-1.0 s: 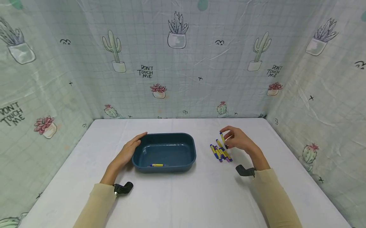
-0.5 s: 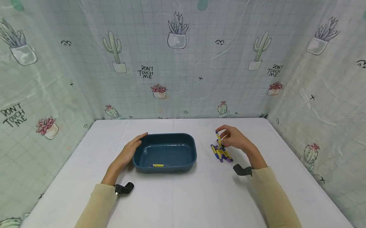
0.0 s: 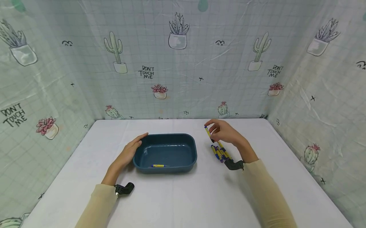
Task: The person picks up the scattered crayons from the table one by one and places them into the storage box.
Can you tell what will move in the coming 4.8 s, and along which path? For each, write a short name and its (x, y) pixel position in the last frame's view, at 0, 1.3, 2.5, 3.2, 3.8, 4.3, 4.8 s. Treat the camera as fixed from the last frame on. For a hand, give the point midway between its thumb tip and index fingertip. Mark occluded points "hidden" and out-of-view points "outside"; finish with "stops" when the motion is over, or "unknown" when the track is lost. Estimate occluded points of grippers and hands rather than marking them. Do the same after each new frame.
black crayon with yellow wrapper: (209, 134) (171, 137) (160, 151) (161, 161) (162, 164) stops
right hand: (206, 132) (169, 137) (155, 151) (158, 160) (159, 160) (158, 162) (162, 156)

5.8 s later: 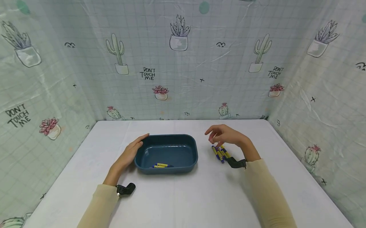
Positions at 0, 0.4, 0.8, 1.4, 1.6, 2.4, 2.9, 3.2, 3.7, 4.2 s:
blue crayon with yellow wrapper: (228, 156) (228, 156) (228, 156) (228, 155) (228, 156) (227, 153) (226, 151) (226, 150) (223, 147) (220, 144)
right hand: (206, 138) (221, 143) (223, 150) (226, 154) (226, 155) (225, 153) (224, 150) (224, 149) (221, 145) (218, 142)

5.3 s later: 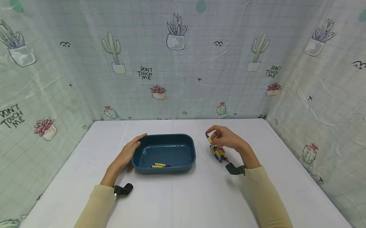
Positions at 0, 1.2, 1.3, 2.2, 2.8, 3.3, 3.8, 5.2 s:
blue crayon with yellow wrapper: (210, 141) (183, 137) (180, 138) (167, 151) (165, 157) (165, 161) stops
right hand: (208, 139) (179, 135) (176, 137) (160, 150) (159, 157) (159, 160) (159, 161) (187, 140)

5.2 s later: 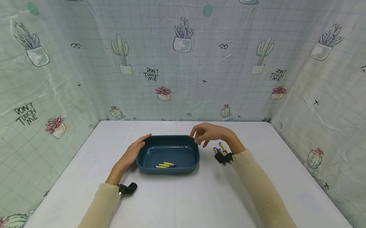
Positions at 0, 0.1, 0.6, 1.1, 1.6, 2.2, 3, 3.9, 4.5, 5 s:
right hand: (192, 140) (197, 140) (216, 141) (220, 141) (221, 144) (221, 145) (221, 144) (221, 143) (220, 141) (218, 139)

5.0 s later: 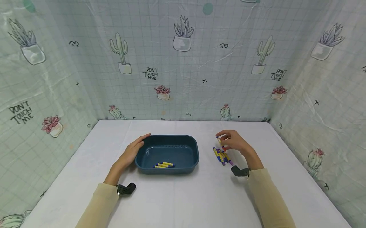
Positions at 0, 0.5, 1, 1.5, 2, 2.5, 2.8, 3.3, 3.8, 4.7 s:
red crayon with yellow wrapper: (221, 143) (218, 141) (211, 139) (199, 137) (187, 139) (177, 145) (173, 151) (169, 157) (169, 159) (168, 161)
right hand: (218, 140) (215, 138) (207, 136) (194, 133) (182, 136) (169, 144) (166, 150) (164, 156) (162, 159) (162, 159)

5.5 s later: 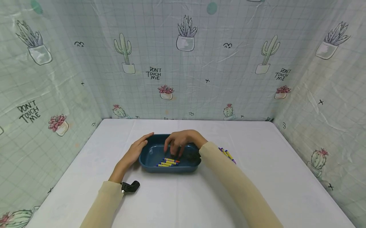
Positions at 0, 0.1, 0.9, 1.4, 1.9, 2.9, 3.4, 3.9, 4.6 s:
right hand: (167, 153) (168, 151) (198, 137) (222, 142) (226, 148) (227, 153) (227, 154) (227, 154) (228, 151)

